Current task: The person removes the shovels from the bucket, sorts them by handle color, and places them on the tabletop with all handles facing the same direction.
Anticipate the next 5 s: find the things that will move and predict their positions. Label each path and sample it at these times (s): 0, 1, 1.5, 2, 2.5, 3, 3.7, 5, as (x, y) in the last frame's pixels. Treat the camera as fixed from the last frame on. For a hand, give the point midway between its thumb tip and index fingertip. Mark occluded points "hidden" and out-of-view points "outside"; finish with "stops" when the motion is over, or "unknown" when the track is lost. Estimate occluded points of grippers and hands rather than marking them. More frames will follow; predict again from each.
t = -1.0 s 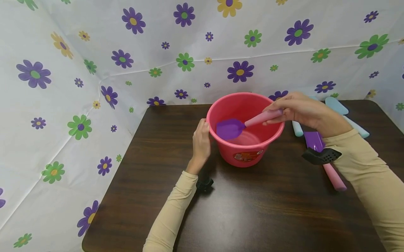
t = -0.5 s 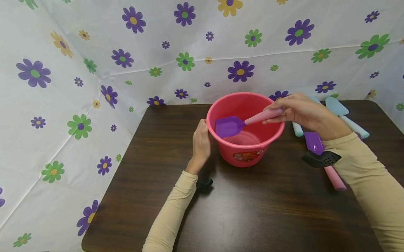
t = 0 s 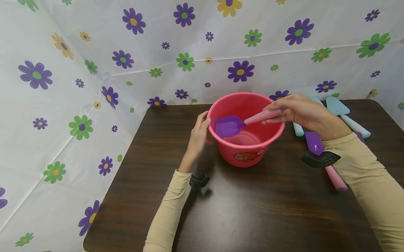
purple shovel with pink handle: (247, 122) (255, 111) (266, 103) (271, 92) (276, 89) (279, 90) (301, 88) (335, 97)
right hand: (267, 108) (283, 99) (293, 94) (299, 93) (302, 98) (303, 97) (317, 100) (353, 108)

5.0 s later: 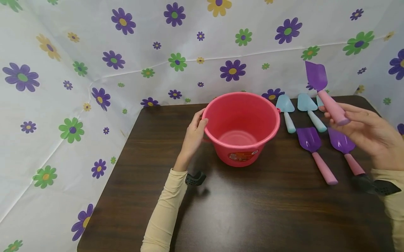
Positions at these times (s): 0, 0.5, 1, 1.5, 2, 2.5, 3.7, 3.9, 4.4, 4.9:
purple shovel with pink handle: (323, 94) (332, 98) (343, 101) (353, 104) (362, 109) (369, 116) (378, 133) (377, 136) (377, 139) (379, 145)
right hand: (340, 105) (350, 110) (359, 113) (369, 114) (376, 118) (385, 126) (389, 143) (389, 146) (389, 149) (394, 155)

